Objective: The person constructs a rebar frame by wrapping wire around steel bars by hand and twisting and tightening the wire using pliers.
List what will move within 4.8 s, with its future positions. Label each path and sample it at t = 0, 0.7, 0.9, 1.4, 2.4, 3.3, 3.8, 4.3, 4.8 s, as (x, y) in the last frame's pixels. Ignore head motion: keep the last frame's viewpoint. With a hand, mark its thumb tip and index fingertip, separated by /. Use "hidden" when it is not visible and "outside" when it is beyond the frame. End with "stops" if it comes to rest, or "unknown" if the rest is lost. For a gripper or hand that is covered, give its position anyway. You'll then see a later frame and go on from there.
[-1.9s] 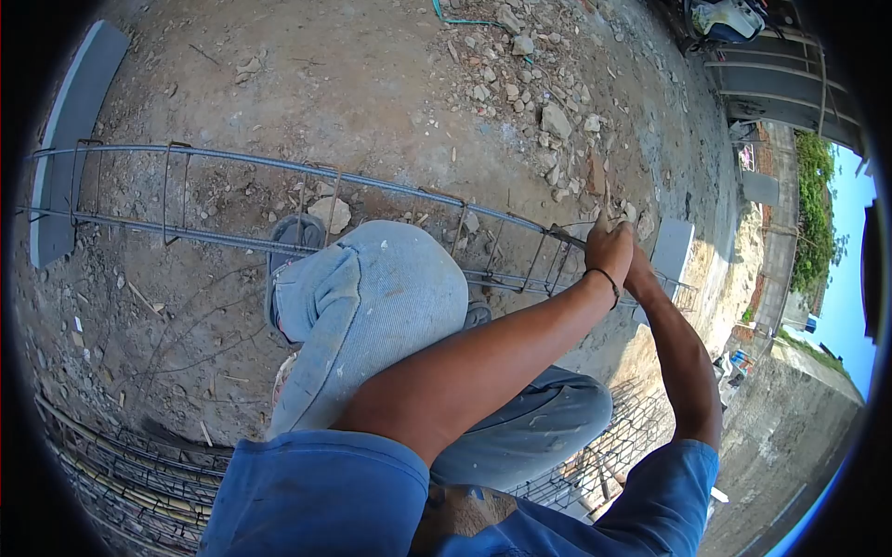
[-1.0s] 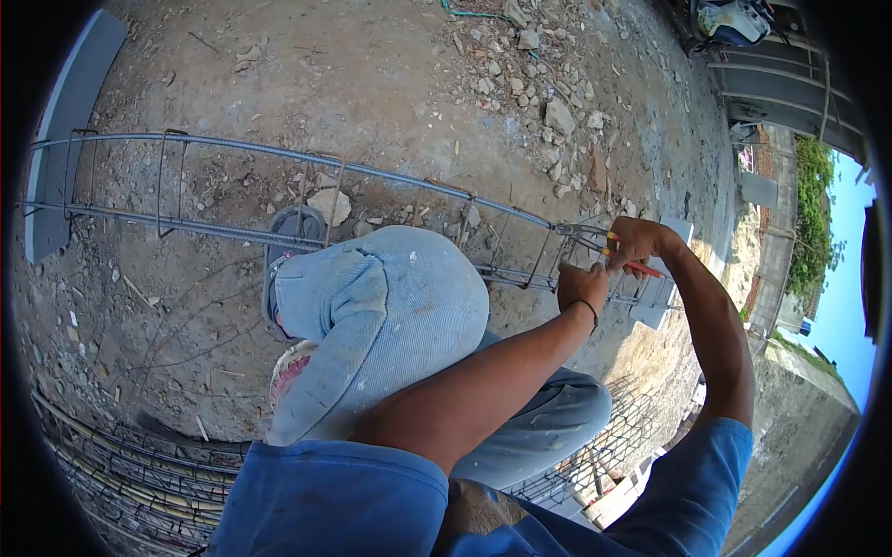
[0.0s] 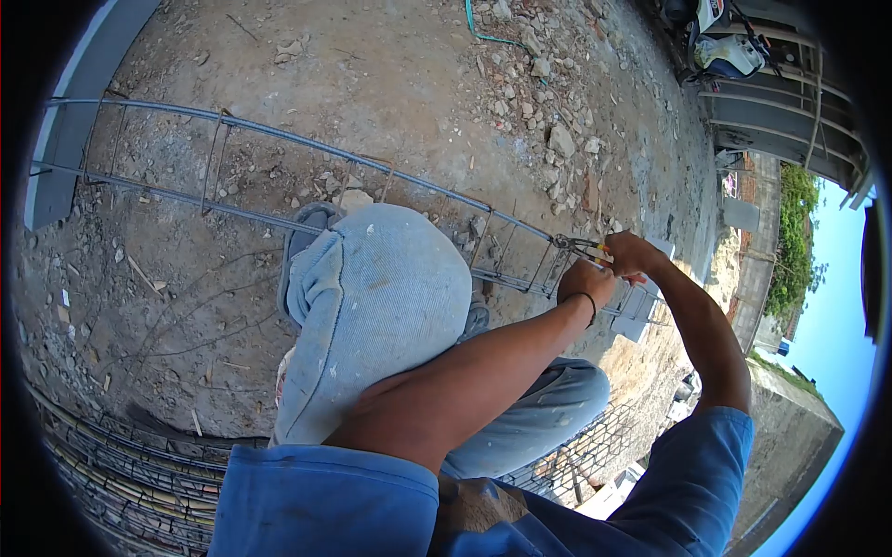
pliers with red and yellow handles: (592, 251) (594, 267) (591, 262) (586, 271) (557, 282) (517, 254) (503, 259) (454, 252) (454, 257)
thin tie wire: hidden hidden hidden hidden (526, 247) (435, 207) (495, 341) (481, 311) (517, 354)
left hand: (607, 268)/(590, 273) (555, 343)/(543, 349) (561, 345)/(546, 349) (553, 348)/(536, 351) (547, 278)/(525, 272) (437, 236)/(441, 226) (501, 348)/(499, 347) (508, 334)/(508, 332) (521, 360)/(520, 357)
right hand: (603, 282)/(613, 273) (600, 257)/(610, 285) (594, 293)/(611, 289) (588, 271)/(588, 287) (548, 289)/(539, 298) (506, 279)/(528, 265) (498, 290)/(517, 278) (486, 287)/(489, 276) (527, 350)/(522, 342)

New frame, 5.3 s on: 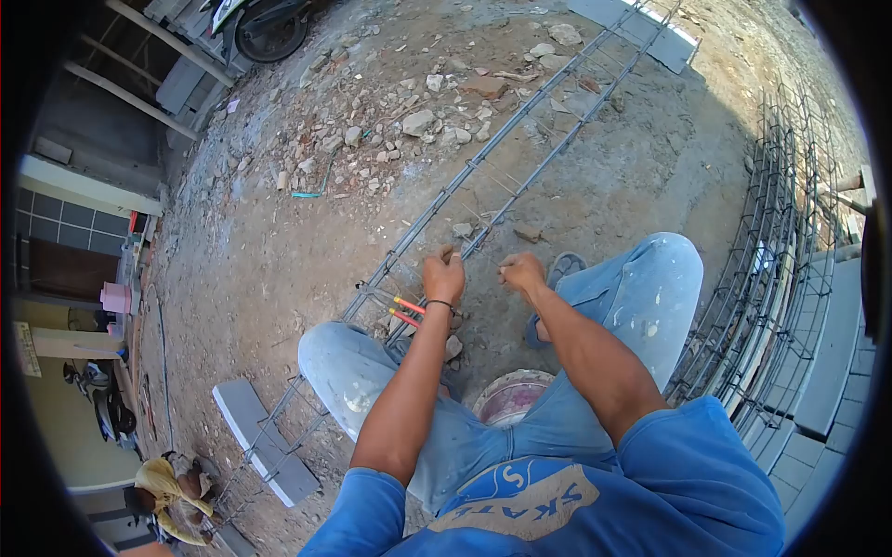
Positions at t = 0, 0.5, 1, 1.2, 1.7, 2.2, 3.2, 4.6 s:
thin tie wire: (471, 256) (482, 233) (484, 230) (486, 226) (487, 220) (492, 227) stops
left hand: (455, 254)/(448, 248) (477, 230)/(479, 226) (481, 230)/(479, 224) (481, 231)/(479, 223) (483, 232)/(484, 224) (492, 221)/(483, 225) (485, 222)/(481, 221) (481, 233)/(495, 219)
right hand: (504, 271)/(499, 273) (489, 238)/(489, 242) (490, 232)/(487, 239) (496, 231)/(493, 237) (493, 224)/(495, 217) (503, 222)/(497, 222) (495, 209)/(489, 215) (487, 207)/(483, 220)

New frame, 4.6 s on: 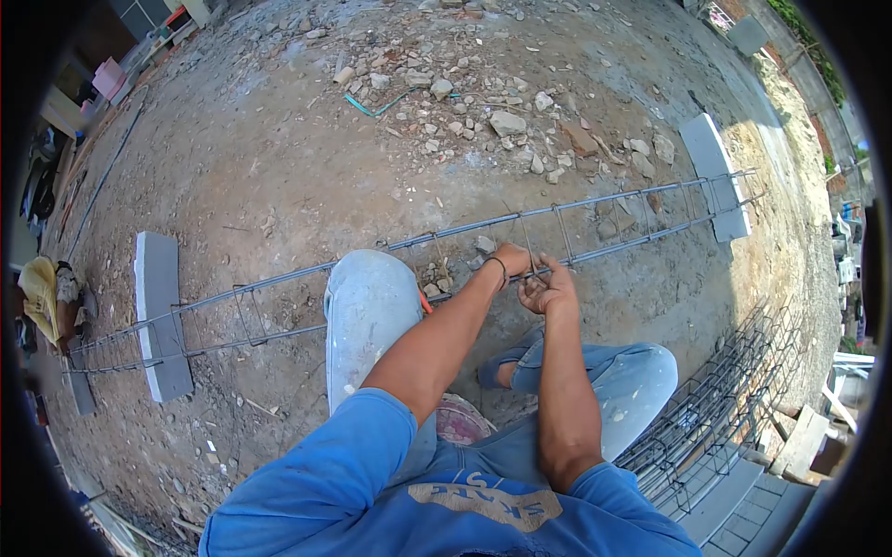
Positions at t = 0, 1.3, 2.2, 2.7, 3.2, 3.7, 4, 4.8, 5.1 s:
pliers with red and yellow handles: (424, 302) (424, 302) (424, 302) (424, 302) (424, 302) (425, 270) (580, 272) (575, 297) (571, 295)
thin tie wire: (534, 272) (556, 264) (544, 267) (533, 272) hidden hidden hidden (536, 269) (536, 269)
left hand: (521, 269)/(538, 265) (530, 267)/(527, 262) (524, 259)/(513, 263) (531, 257)/(517, 264) (581, 297)/(571, 256) (536, 263)/(530, 238) (473, 203)/(475, 198) (494, 281)/(497, 283) (498, 280)/(499, 282)
right hand: (544, 254)/(535, 262) (529, 281)/(539, 275) (548, 266)/(544, 272) (539, 274)/(543, 274) (407, 311)/(417, 282) (434, 306)/(434, 273) (569, 294)/(576, 285) (582, 318)/(596, 285) (584, 306)/(593, 287)

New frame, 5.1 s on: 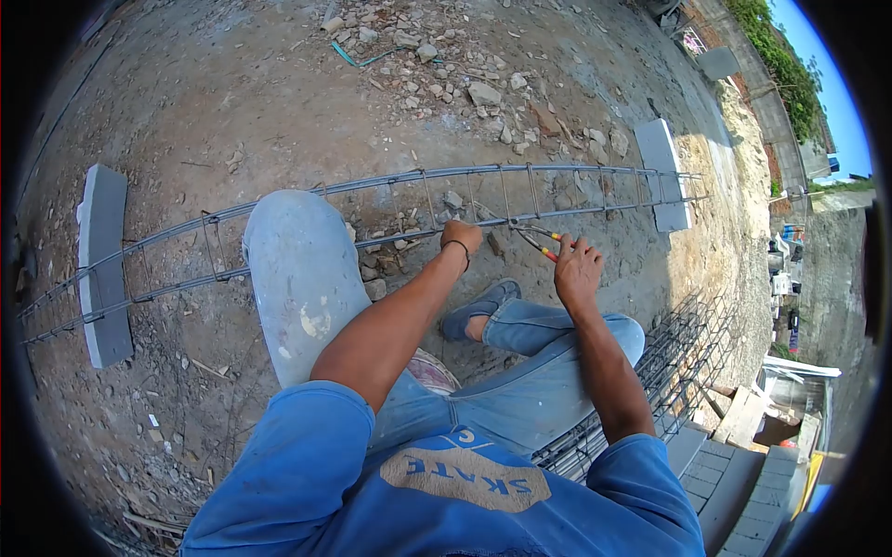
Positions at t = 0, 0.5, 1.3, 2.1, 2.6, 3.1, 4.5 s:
pliers with red and yellow handles: (548, 244) (552, 238) (539, 255) (534, 246) (534, 241) (533, 258) (443, 248)
left hand: (472, 230)/(471, 234) (469, 235)/(467, 237) (508, 251)/(505, 258) (546, 241)/(554, 257) (546, 236)/(556, 248) (541, 243)/(545, 256) (368, 262)/(367, 261)
right hand: (562, 253)/(570, 238) (561, 243)/(573, 241) (540, 272)/(547, 281) (547, 250)/(547, 272) (551, 266)/(561, 246) (535, 278)/(540, 279) (433, 255)/(436, 260)

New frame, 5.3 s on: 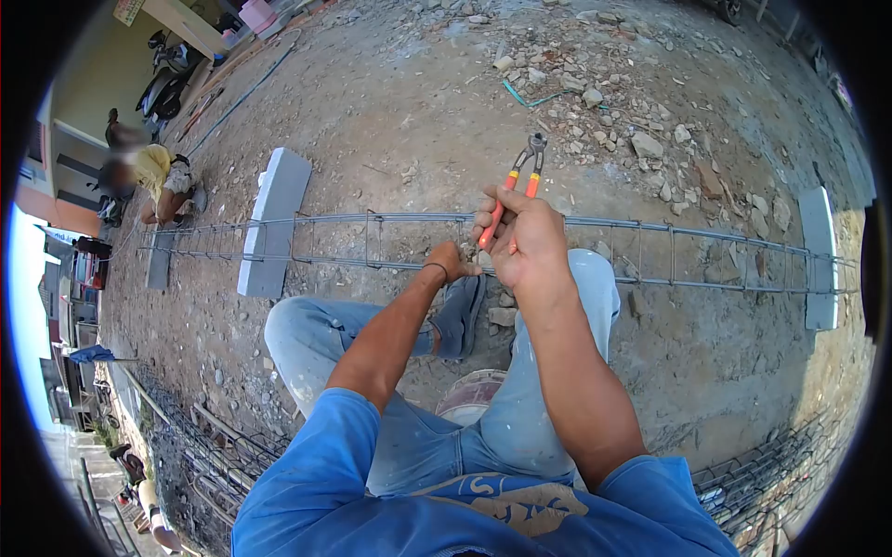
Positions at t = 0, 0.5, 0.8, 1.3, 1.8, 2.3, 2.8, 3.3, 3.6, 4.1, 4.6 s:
pliers with red and yellow handles: (520, 181) (440, 192) (502, 185) (522, 230) (515, 236) (514, 250) stops
thin tie wire: hidden hidden hidden hidden (309, 275) (173, 211) (343, 269) (408, 332) (438, 314) (468, 285) (466, 274)
left hand: (478, 273)/(458, 266) (482, 273)/(466, 245) (409, 294)/(400, 254) (356, 284)/(338, 267) (313, 282)/(313, 271) (179, 209)/(180, 200) (329, 251)/(335, 236) (404, 305)/(410, 290) (424, 311)/(432, 310) (449, 293)/(458, 290) (459, 277)/(461, 271)
right hand: (502, 188)/(491, 192) (423, 199)/(427, 203) (497, 187)/(489, 188) (523, 251)/(545, 241) (516, 268)/(540, 245) (439, 230)/(445, 214) (381, 334)/(374, 342) (401, 351)/(402, 352) (447, 300)/(446, 305) (483, 270)/(486, 264) (468, 262)/(484, 265)

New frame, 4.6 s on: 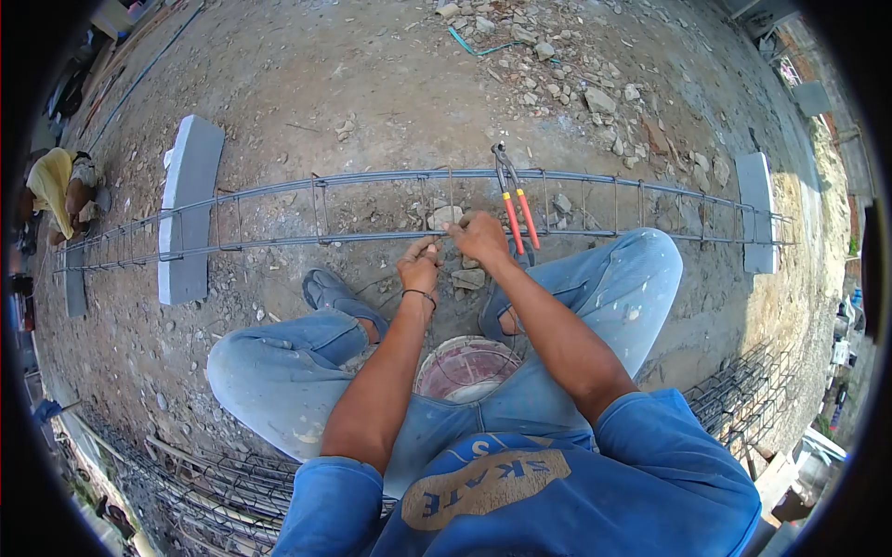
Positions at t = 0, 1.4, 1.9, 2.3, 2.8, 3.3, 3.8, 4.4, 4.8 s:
pliers with red and yellow handles: (514, 196) (477, 180) (478, 203) (573, 182) (575, 196) stops
left hand: (431, 244)/(432, 236) (455, 229)/(449, 233) (462, 226)/(457, 233) (457, 227)/(454, 226) (452, 227)/(449, 231) (452, 228)/(448, 232) (453, 229)/(449, 231) (444, 243)/(438, 232) (450, 242)/(441, 233)
right hand: (448, 227)/(463, 228) (474, 216)/(486, 199) (485, 224)/(505, 220) (559, 201)/(576, 210) (456, 213)/(449, 210) (436, 213)/(437, 205) (463, 233)/(473, 231) (462, 237)/(467, 240) (462, 243)/(464, 249)

